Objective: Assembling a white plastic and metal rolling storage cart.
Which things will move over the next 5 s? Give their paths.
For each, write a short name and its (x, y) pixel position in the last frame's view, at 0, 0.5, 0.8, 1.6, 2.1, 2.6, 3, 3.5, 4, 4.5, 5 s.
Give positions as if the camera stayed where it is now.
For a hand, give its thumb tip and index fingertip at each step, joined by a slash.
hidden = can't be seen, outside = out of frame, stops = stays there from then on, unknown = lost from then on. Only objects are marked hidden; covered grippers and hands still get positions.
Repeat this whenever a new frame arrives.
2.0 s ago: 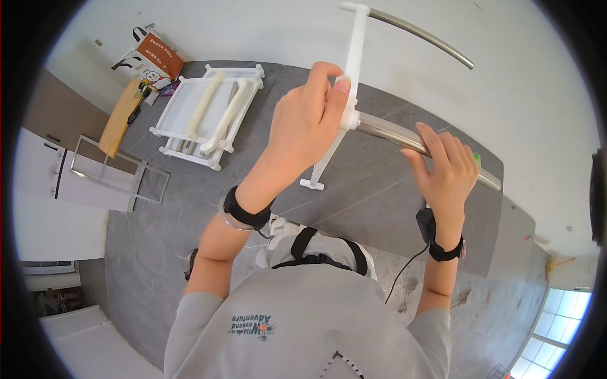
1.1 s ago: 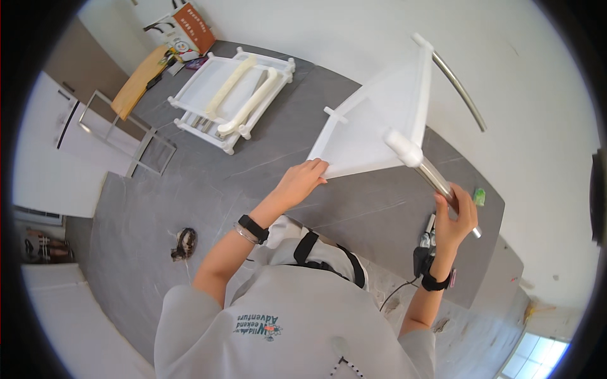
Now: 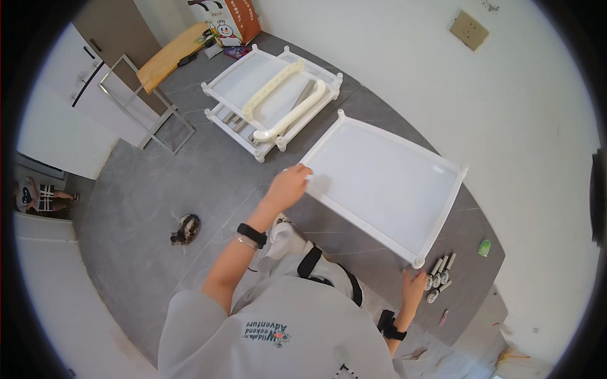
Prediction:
steel tube: (303, 96) (303, 96) (303, 96) (297, 94) (296, 95) (317, 89) (363, 175) (398, 244) (453, 300) (431, 295) (427, 289)
left hand: (308, 185)/(312, 177) (266, 128)/(268, 125) (280, 119)/(288, 117) (293, 120)/(297, 115) (288, 122)/(292, 116) (286, 121)/(293, 118) (311, 186)/(318, 185) (338, 237)/(345, 238) (367, 242)/(377, 228) (344, 223)/(350, 207) (349, 220)/(346, 209)
right hand: (408, 270)/(426, 266) (354, 256)/(364, 257) (338, 250)/(348, 251) (322, 245)/(333, 246) (321, 245)/(330, 247) (342, 212)/(344, 221) (361, 213)/(364, 219) (394, 246)/(403, 234) (451, 296)/(457, 285) (426, 288)/(429, 284) (421, 280)/(424, 276)

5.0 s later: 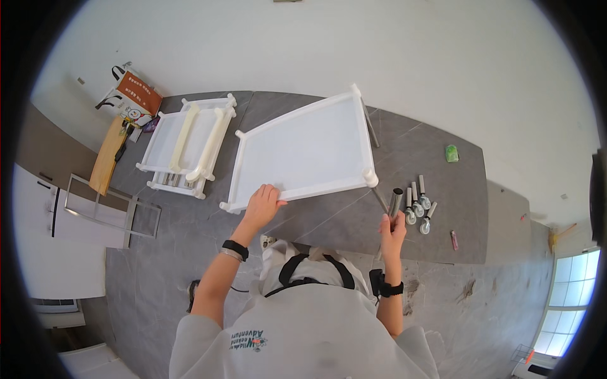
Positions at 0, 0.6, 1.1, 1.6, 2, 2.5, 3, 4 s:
white plastic shelf tray with metal legs: (302, 152) (299, 139) (259, 120) (251, 121) (246, 124) (260, 123) (268, 137) (274, 139)
steel tube: (391, 220) (379, 217) (364, 205) (298, 225) (280, 229) (282, 216) (289, 205) (340, 206)
left hand: (286, 203)/(277, 195) (290, 182)/(278, 176) (243, 159)/(242, 163) (238, 154)/(238, 158) (233, 154)/(235, 158) (258, 180)/(248, 192) (261, 171)/(251, 189) (267, 173)/(260, 189)
right hand: (385, 216)/(388, 211) (373, 215)/(378, 212) (354, 207)/(362, 202) (282, 229)/(281, 219) (267, 236)/(260, 226) (273, 218)/(263, 206) (280, 213)/(275, 196) (313, 212)/(306, 193)

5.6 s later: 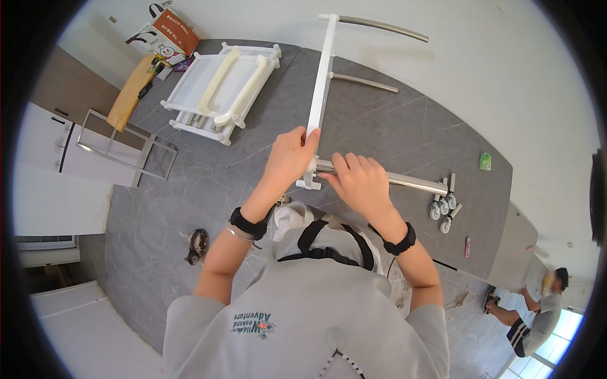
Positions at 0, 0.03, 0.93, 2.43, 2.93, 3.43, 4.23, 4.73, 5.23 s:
white plastic shelf tray with metal legs: (321, 97) (321, 96) (283, 104) (320, 121) (324, 123) (324, 125) (324, 127) (323, 127) (317, 125)
steel tube: (381, 177) (381, 177) (302, 156) (235, 135) (226, 137) stops
steel tube: hidden hidden hidden (209, 122) (209, 122) (209, 122) (210, 119) (213, 145) (202, 158)
left hand: (316, 131)/(305, 147) (317, 131)/(304, 147) (240, 136)/(236, 116) (269, 144)/(273, 131) (253, 150)/(256, 145) (212, 133)/(210, 129) (224, 136)/(218, 132) (220, 162)/(217, 164) (202, 189)/(206, 189)
right hand: (325, 176)/(343, 167) (325, 176)/(343, 168) (338, 181)/(342, 178) (342, 198)/(343, 193) (339, 196)/(340, 193) (339, 197)/(338, 193) (333, 198)/(338, 196) (332, 195)/(339, 194) (329, 193)/(334, 190)

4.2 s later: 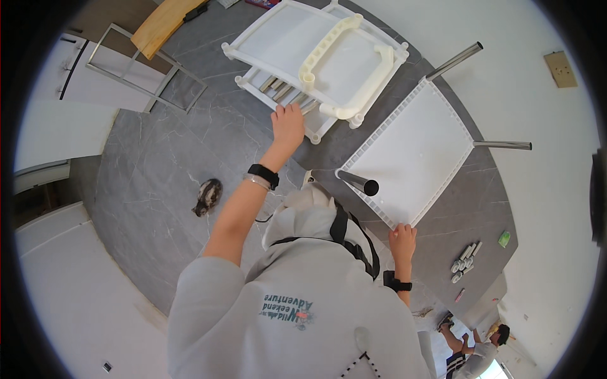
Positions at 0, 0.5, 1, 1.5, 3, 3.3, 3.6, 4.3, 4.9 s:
steel tube: (298, 100) (296, 139) (292, 170) (442, 243) (433, 240) (432, 238) (437, 237) (426, 243) (430, 250)
left hand: (302, 120)/(296, 112) (291, 153)/(284, 151) (270, 192)/(271, 188) (364, 240)/(364, 226) (401, 235)/(404, 226) (408, 237)/(408, 227) (410, 236)/(406, 229) (407, 237)/(403, 233) (408, 233)/(403, 228)
right hand: (392, 231)/(398, 233) (391, 228)/(398, 230) (393, 229)/(398, 227) (414, 240)/(422, 223) (412, 240)/(415, 232) (410, 239)/(414, 231) (414, 239)/(421, 230) (426, 229)/(429, 243) (436, 249)/(441, 256)

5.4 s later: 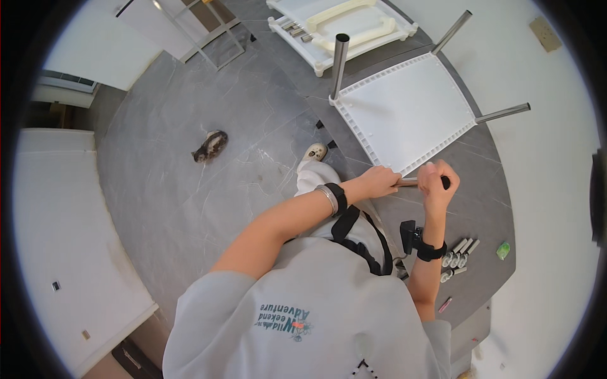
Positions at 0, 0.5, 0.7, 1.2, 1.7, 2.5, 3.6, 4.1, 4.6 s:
white plastic shelf tray with metal legs: (406, 112) (406, 112) (406, 112) (406, 112) (406, 112) (411, 112) (416, 106) (422, 106) (420, 112)
steel tube: (339, 67) (339, 67) (339, 67) (339, 67) (339, 67) (341, 67) (343, 73) (350, 97) (343, 99)
steel tube: (419, 182) (422, 185) (423, 187) (423, 182) (424, 186) (411, 180) (416, 205) (427, 212) (423, 213)
left hand: (395, 190)/(392, 184) (421, 199)/(416, 191) (426, 197)/(425, 190) (424, 198)/(426, 191) (423, 198)/(428, 188) (415, 192)/(415, 184) (345, 155)/(350, 152) (358, 112)/(358, 108) (351, 110)/(354, 103)
right hand: (425, 164)/(432, 184) (438, 165)/(437, 186) (434, 167)/(436, 186) (419, 174)/(428, 189) (430, 167)/(431, 181) (412, 168)/(419, 184) (430, 183)/(425, 196) (444, 195)/(433, 201) (437, 193)/(430, 197)

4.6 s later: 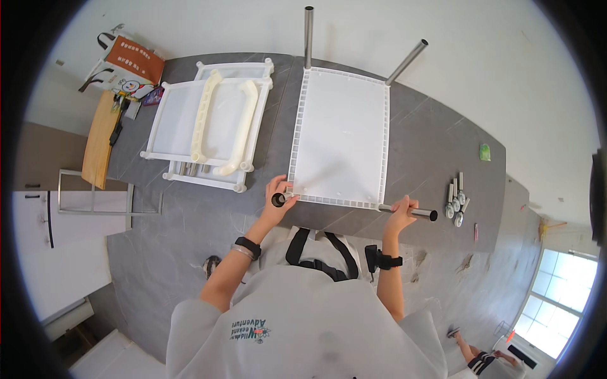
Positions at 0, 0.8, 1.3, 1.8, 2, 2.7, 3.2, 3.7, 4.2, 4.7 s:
white plastic shelf tray with metal legs: (341, 137) (352, 116) (376, 117) (367, 99) (373, 99) (374, 96) (389, 76) (379, 66) stops
steel tube: (283, 197) (367, 193) (386, 209) (340, 189) (336, 192) (315, 165) (306, 92) (302, 86) stops
steel tube: (408, 211) (402, 217) (377, 215) (345, 200) (346, 200) (326, 183) (309, 133) (300, 126) stops
left hand: (294, 193)/(291, 188) (310, 181)/(305, 154) (326, 168)/(335, 141) (285, 130)/(284, 105) (297, 152)/(288, 143) (318, 147)/(312, 134) (314, 78)/(306, 66) (240, 135)/(238, 127) (212, 152)/(198, 145) (218, 151)/(209, 146)
right hand: (407, 196)/(404, 204) (411, 209)/(408, 207) (388, 237)/(385, 239) (434, 204)/(432, 206) (471, 169)/(475, 167) (472, 125)/(479, 126) (469, 141)/(475, 146) (448, 162)/(451, 159) (266, 161)/(267, 151) (251, 138)/(263, 132)

